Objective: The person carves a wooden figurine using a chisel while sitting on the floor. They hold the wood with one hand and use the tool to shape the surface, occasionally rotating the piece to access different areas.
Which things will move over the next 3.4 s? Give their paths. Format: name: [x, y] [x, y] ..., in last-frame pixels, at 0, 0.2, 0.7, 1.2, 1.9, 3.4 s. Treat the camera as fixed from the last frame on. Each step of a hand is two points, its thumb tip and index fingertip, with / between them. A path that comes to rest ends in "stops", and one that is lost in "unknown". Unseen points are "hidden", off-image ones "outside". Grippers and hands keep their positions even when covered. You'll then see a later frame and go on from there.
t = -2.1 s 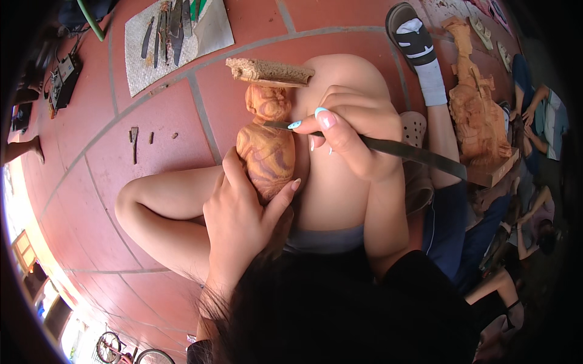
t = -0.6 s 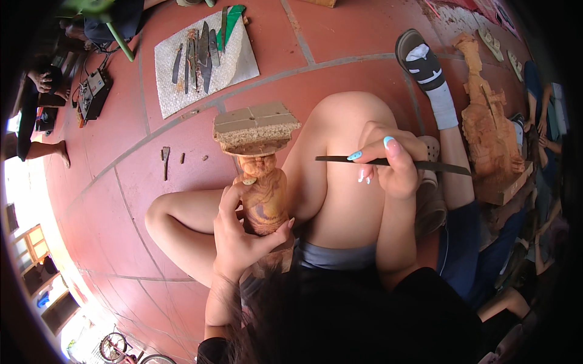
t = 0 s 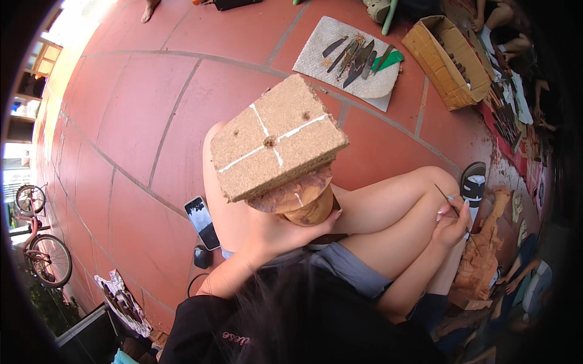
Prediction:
carved wooden figurine with board on top: [296, 187] [273, 180] [262, 180] [280, 190] [264, 200] [274, 201]
long flat metal chisel: [453, 206] [457, 203] [461, 201] [463, 206] [346, 237] [362, 267]
left hand: [334, 216]/[304, 170] [312, 203]/[263, 161] [277, 186]/[259, 152] [285, 196]/[288, 159] [293, 233]/[288, 176] [304, 234]/[301, 179]
right hand: [468, 205]/[448, 200] [470, 200]/[452, 194] [473, 196]/[455, 190] [472, 196]/[454, 191] [309, 221]/[309, 210] [312, 226]/[323, 232]

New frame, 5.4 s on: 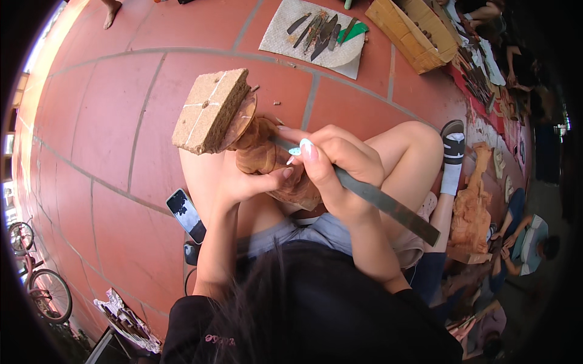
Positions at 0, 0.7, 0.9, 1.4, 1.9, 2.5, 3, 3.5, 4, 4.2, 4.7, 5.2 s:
carved wooden figurine with board on top: [258, 153] [264, 146] [266, 148] [271, 140] [275, 141] [274, 139] [260, 139] [248, 145] [240, 153] [242, 151] [252, 147] [250, 146]
long flat metal chisel: [360, 188] [350, 209] [354, 196] [362, 209] [358, 217] [388, 196] [371, 172] [344, 163] [322, 122] [332, 102] [360, 122] [360, 139]
left hand: [290, 175]/[278, 124] [302, 162]/[279, 118] [306, 160]/[281, 123] [310, 157]/[284, 121] [315, 156]/[285, 122] [304, 144]/[278, 105] [216, 119]/[244, 98] [222, 134]/[230, 102] [243, 172]/[242, 114] [255, 166]/[249, 116] [273, 168]/[261, 113] [272, 165]/[259, 113]
right hand: [303, 151]/[306, 159] [309, 169]/[314, 176] [312, 159]/[318, 169] [323, 168]/[328, 177] [323, 175]/[330, 185] [369, 164]/[356, 164] [342, 154]/[339, 142] [305, 153]/[302, 142] [291, 120]/[277, 116] [299, 92]/[283, 120] [282, 109]/[287, 128] [276, 105]/[291, 132]

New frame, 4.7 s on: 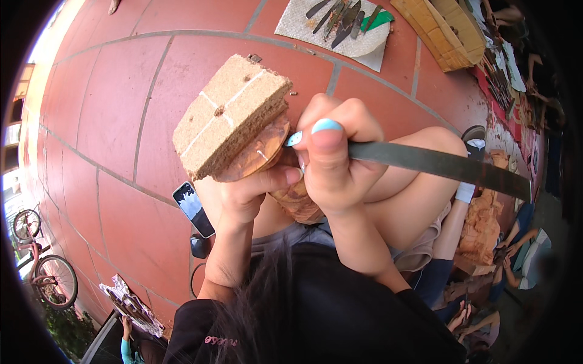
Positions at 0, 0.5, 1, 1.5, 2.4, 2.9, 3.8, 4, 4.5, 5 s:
carved wooden figurine with board on top: [264, 157] [262, 154] [267, 157] [268, 157] [319, 162] [371, 168] [375, 163] stops
long flat metal chisel: [405, 157] [400, 172] [404, 155] [397, 132] [470, 151] [473, 182] [462, 161] [460, 161] [462, 164] [459, 166]
left hand: [289, 183]/[277, 114] [288, 179]/[274, 114] [288, 181]/[274, 114] [284, 188]/[276, 118] [304, 137]/[344, 134] [382, 175]/[377, 167] [378, 170]/[379, 167] [375, 169]/[377, 168] [379, 170]/[380, 167] [382, 170]/[380, 166]
right hand: [308, 132]/[310, 147] [299, 121]/[314, 149] [322, 108]/[324, 148] [351, 99]/[329, 141] [438, 126]/[429, 127] [456, 155]/[456, 152] [437, 134]/[430, 154] [434, 133]/[428, 154] [435, 142]/[429, 155] [434, 142]/[428, 156]

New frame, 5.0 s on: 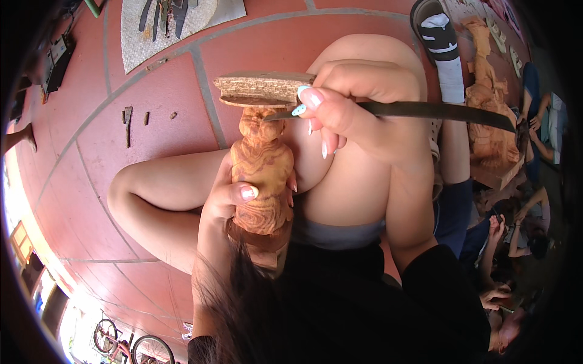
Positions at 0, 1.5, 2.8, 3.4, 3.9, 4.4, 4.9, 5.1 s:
long flat metal chisel: [396, 108] [400, 112] [400, 113] [395, 130] [387, 141] [385, 135] [386, 145] [385, 142]
left hand: [254, 190]/[286, 148] [257, 193]/[284, 150] [258, 192]/[285, 149] [251, 189]/[283, 147] [242, 184]/[281, 144] [243, 183]/[284, 145] [245, 184]/[287, 145] [247, 180]/[287, 144]
right hand: [310, 96]/[321, 122] [310, 102]/[315, 125] [307, 105]/[314, 126] [318, 122]/[326, 136] [314, 139]/[307, 137] [315, 133]/[309, 130] [315, 143]/[308, 135] [322, 135]/[309, 130]

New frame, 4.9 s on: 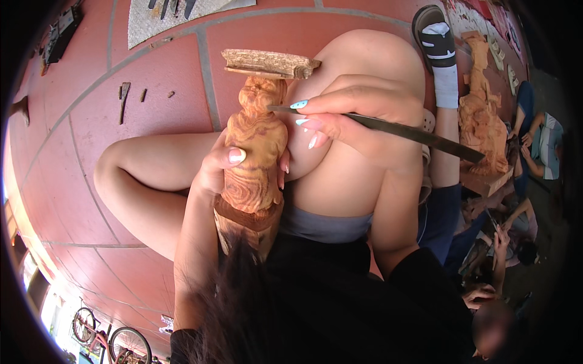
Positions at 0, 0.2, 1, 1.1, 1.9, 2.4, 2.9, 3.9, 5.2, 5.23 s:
long flat metal chisel: [381, 125] [380, 122] [445, 83] [471, 103] [392, 105] [373, 139] [374, 149] [394, 125] [364, 144] [362, 145]
left hand: [238, 156]/[281, 127] [240, 153]/[281, 127] [239, 143]/[282, 129] [239, 143]/[284, 129] [245, 147]/[284, 126] [246, 151]/[287, 127] [248, 151]/[286, 128] [254, 155]/[286, 129] [247, 153]/[285, 129] [246, 153]/[284, 129]
right hand: [312, 118]/[306, 110] [319, 112]/[308, 105] [496, 151]/[419, 15] [493, 149]/[420, 55] [364, 102]/[353, 93] [294, 117]/[302, 104] [299, 121]/[310, 116] [311, 96]/[318, 102] [294, 114]/[308, 121] [293, 116]/[307, 122]

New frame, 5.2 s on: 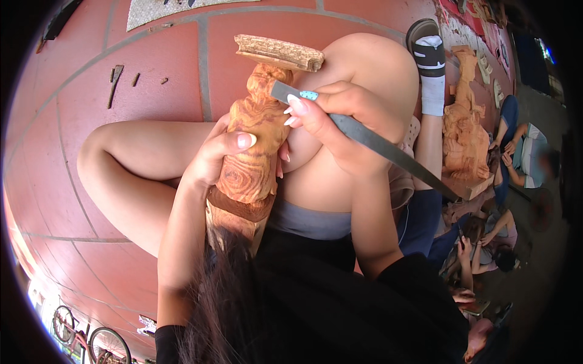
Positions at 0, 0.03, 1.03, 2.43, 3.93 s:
long flat metal chisel: [366, 137] [365, 138] [350, 156] [338, 171] [351, 169]
left hand: [252, 139]/[284, 122] [251, 139]/[283, 122] [244, 135]/[282, 122] [247, 137]/[282, 124] [234, 129]/[274, 123]
right hand: [301, 104]/[314, 113] [300, 106]/[313, 114] [295, 107]/[309, 118] [295, 123]/[308, 138] [298, 118]/[311, 138]

